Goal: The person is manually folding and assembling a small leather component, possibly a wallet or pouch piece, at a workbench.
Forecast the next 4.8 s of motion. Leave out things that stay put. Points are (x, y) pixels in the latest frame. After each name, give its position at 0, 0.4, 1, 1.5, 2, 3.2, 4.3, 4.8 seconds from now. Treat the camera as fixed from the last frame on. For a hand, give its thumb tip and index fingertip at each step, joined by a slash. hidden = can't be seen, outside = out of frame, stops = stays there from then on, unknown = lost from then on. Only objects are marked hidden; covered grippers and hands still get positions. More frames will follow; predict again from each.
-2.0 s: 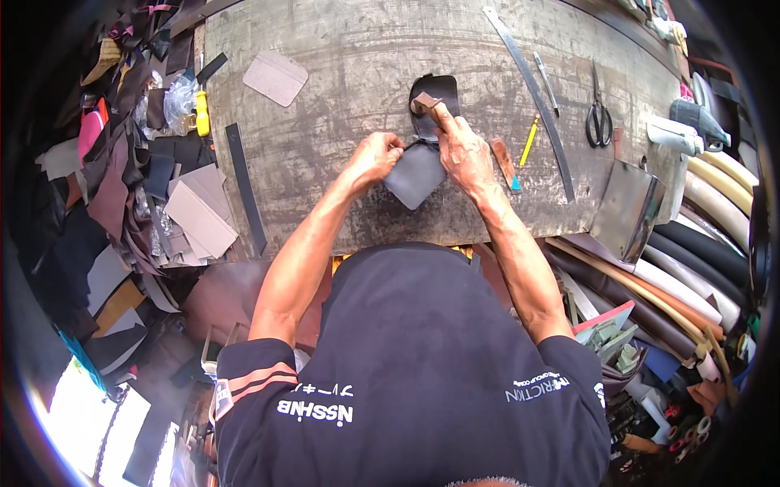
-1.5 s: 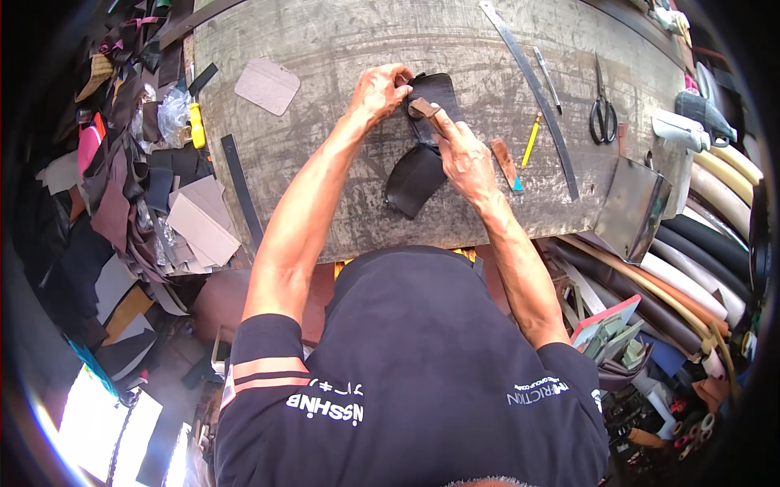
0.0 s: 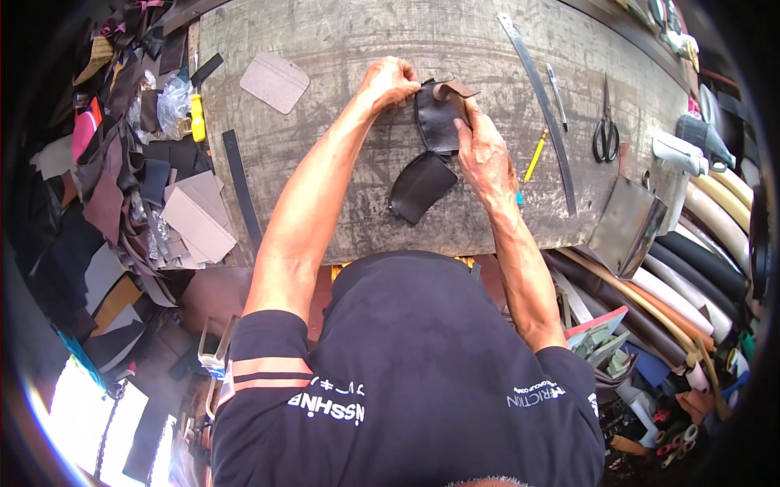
black leather zip pouch: (430, 152) (431, 152) (430, 151) (433, 148) (442, 171) (439, 177) (443, 179) (449, 179)
wooden-handled hammer: (463, 112) (460, 108) (459, 107) (481, 194) (482, 202) (466, 198) (472, 214) (469, 220)
left hand: (419, 85)/(415, 87) (418, 84)/(414, 86) (418, 85)/(414, 85) (408, 156)/(402, 152) (438, 194)/(438, 186) (420, 166)/(423, 144) (434, 191)/(441, 176) (434, 184)/(454, 161)
right hand: (458, 121)/(465, 93) (453, 120)/(456, 90) (459, 115)/(464, 89) (477, 201)/(486, 182) (478, 208)/(489, 191) (461, 210)/(473, 185) (461, 222)/(476, 201) (464, 228)/(478, 209)

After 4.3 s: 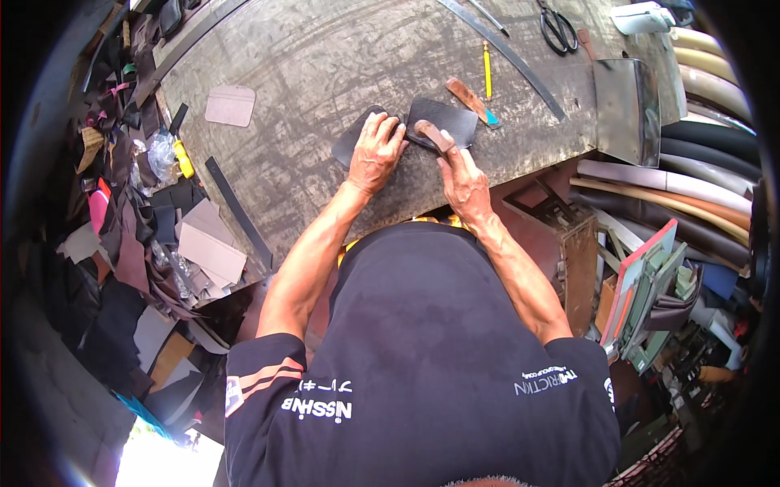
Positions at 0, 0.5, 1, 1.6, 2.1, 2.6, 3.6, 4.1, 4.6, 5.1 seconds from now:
black leather zip pouch: (408, 129) (414, 126) (420, 125) (435, 126) (446, 125) (442, 128) (395, 140) stops
wooden-handled hammer: (446, 149) (447, 158) (462, 163) (468, 166) (474, 166) (481, 160) (492, 138) (493, 139) (492, 134) (515, 126)
left hand: (404, 144)/(403, 126) (403, 138)/(409, 107) (404, 140)/(419, 107) (412, 143)/(429, 116) (425, 149)/(434, 128) (423, 153)/(427, 135) (453, 151)/(451, 138) (442, 142)/(444, 155) (446, 140)/(449, 148) (436, 150)/(437, 158)
right hand: (441, 163)/(442, 133) (448, 167)/(450, 142) (455, 172)/(460, 148) (464, 172)/(470, 149) (471, 171)/(477, 148) (476, 166)/(485, 144) (493, 148)/(484, 128) (494, 148)/(481, 125) (491, 143)/(479, 122) (514, 130)/(506, 104)

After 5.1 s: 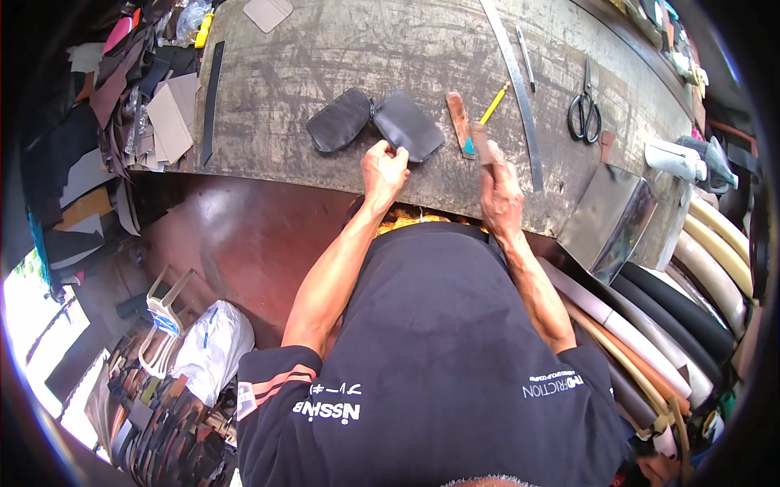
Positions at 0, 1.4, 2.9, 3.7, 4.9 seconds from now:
black leather zip pouch: (374, 118) (343, 137) (389, 132) (378, 145) (389, 150)
wooden-handled hammer: (485, 162) (523, 186) stops
left hand: (404, 149)/(401, 157) (329, 165)/(337, 152) (361, 162)/(364, 141) (357, 158)/(360, 145) (385, 124)/(390, 116)
right hand: (485, 172)/(491, 144) (366, 138)/(353, 130) (398, 154)/(396, 125) (406, 153)/(397, 132) (408, 130)/(414, 112)

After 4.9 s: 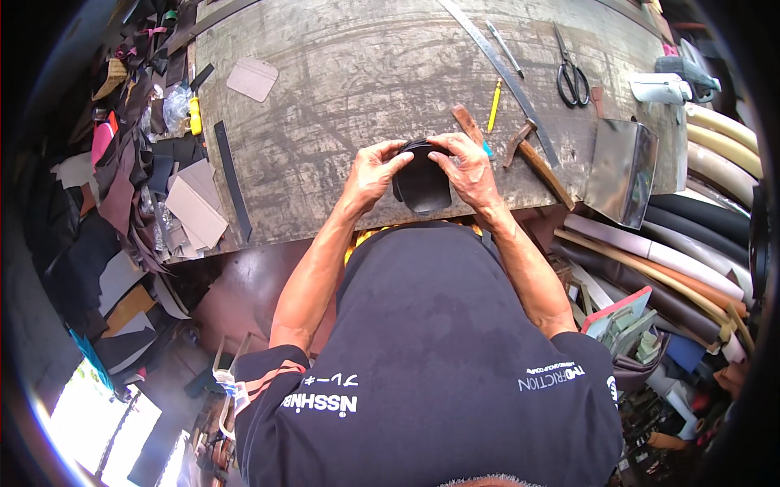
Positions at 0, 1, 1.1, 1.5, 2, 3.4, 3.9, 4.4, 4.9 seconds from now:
black leather zip pouch: (422, 179) (402, 180) (401, 179) (399, 178) (399, 169) (433, 191) (434, 195) (429, 198) (427, 201)
left hand: (410, 156)/(410, 146) (390, 152)/(389, 150) (391, 153)/(389, 147) (391, 153)/(392, 147) (385, 156)/(386, 145) (394, 183)/(387, 162) (416, 173)/(416, 164) (401, 168)/(404, 166) (405, 170)/(401, 169)
right hand: (433, 157)/(433, 139) (420, 160)/(422, 162) (419, 160)/(422, 162) (420, 159)/(421, 162) (421, 153)/(420, 152) (449, 160)/(463, 134) (438, 164)/(450, 134) (443, 183)/(441, 156) (429, 174)/(422, 160)

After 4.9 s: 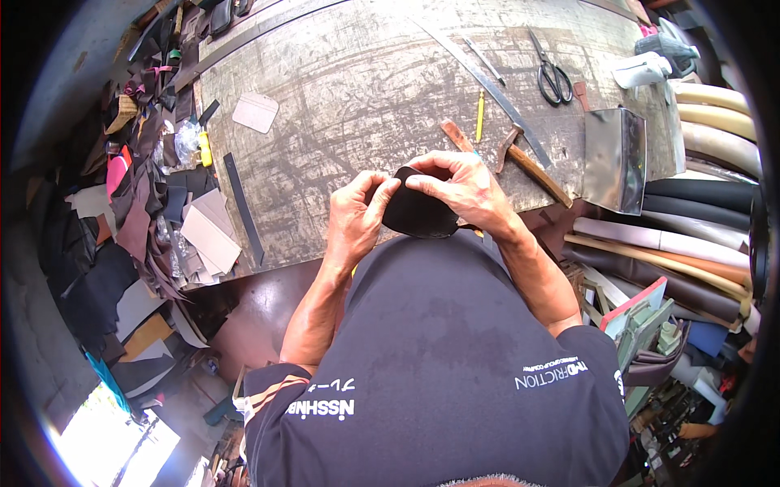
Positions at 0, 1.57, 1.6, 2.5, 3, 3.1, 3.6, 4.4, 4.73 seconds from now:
black leather zip pouch: (418, 208) (428, 190) (429, 189) (427, 177) (433, 189) (434, 188) (421, 182) (428, 170) (421, 175)
left hand: (394, 182)/(392, 182) (418, 185)/(424, 156) (417, 184)/(422, 158) (421, 211)/(411, 179) (421, 198)/(412, 174) (419, 193)/(409, 172) (389, 136)/(409, 140) (395, 183)/(379, 169) (379, 169)/(376, 165)
right hand: (415, 183)/(409, 172) (453, 161)/(451, 151) (454, 161)/(452, 150) (459, 186)/(465, 176) (462, 177)/(462, 161) (459, 174)/(459, 160) (453, 140)/(448, 136) (477, 165)/(474, 157) (459, 180)/(459, 173)

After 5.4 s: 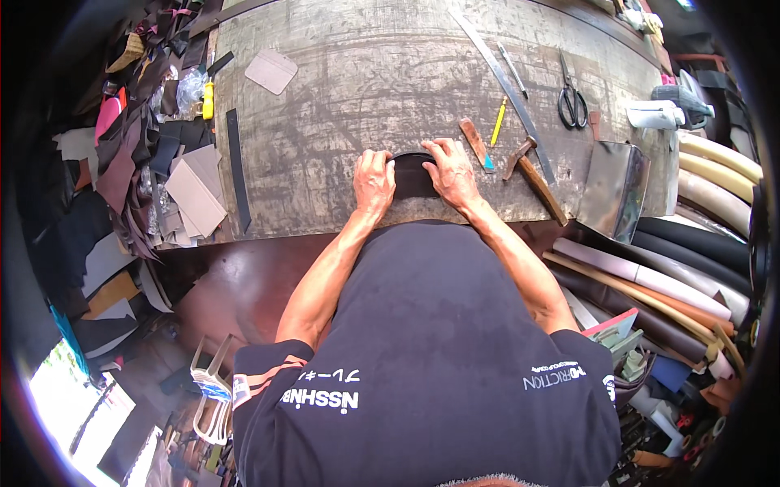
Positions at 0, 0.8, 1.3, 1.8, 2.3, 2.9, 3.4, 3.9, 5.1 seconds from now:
black leather zip pouch: (412, 175) (417, 177) (419, 180) (416, 180) (412, 179) (419, 196) (419, 199) stops
left hand: (391, 162)/(388, 158) (392, 161)/(398, 156) (403, 167)/(405, 160) (398, 159)/(401, 158) (371, 164)/(375, 159) (399, 179)/(400, 172) (403, 189)/(401, 185) (402, 182)/(398, 176) (379, 197)/(378, 192)
right hand: (427, 164)/(427, 147) (425, 157)/(416, 156) (422, 162)/(413, 157) (439, 162)/(429, 157) (433, 175)/(430, 165) (430, 182)/(428, 177) (425, 187)/(427, 181) (425, 184)/(426, 176) (447, 195)/(447, 180)

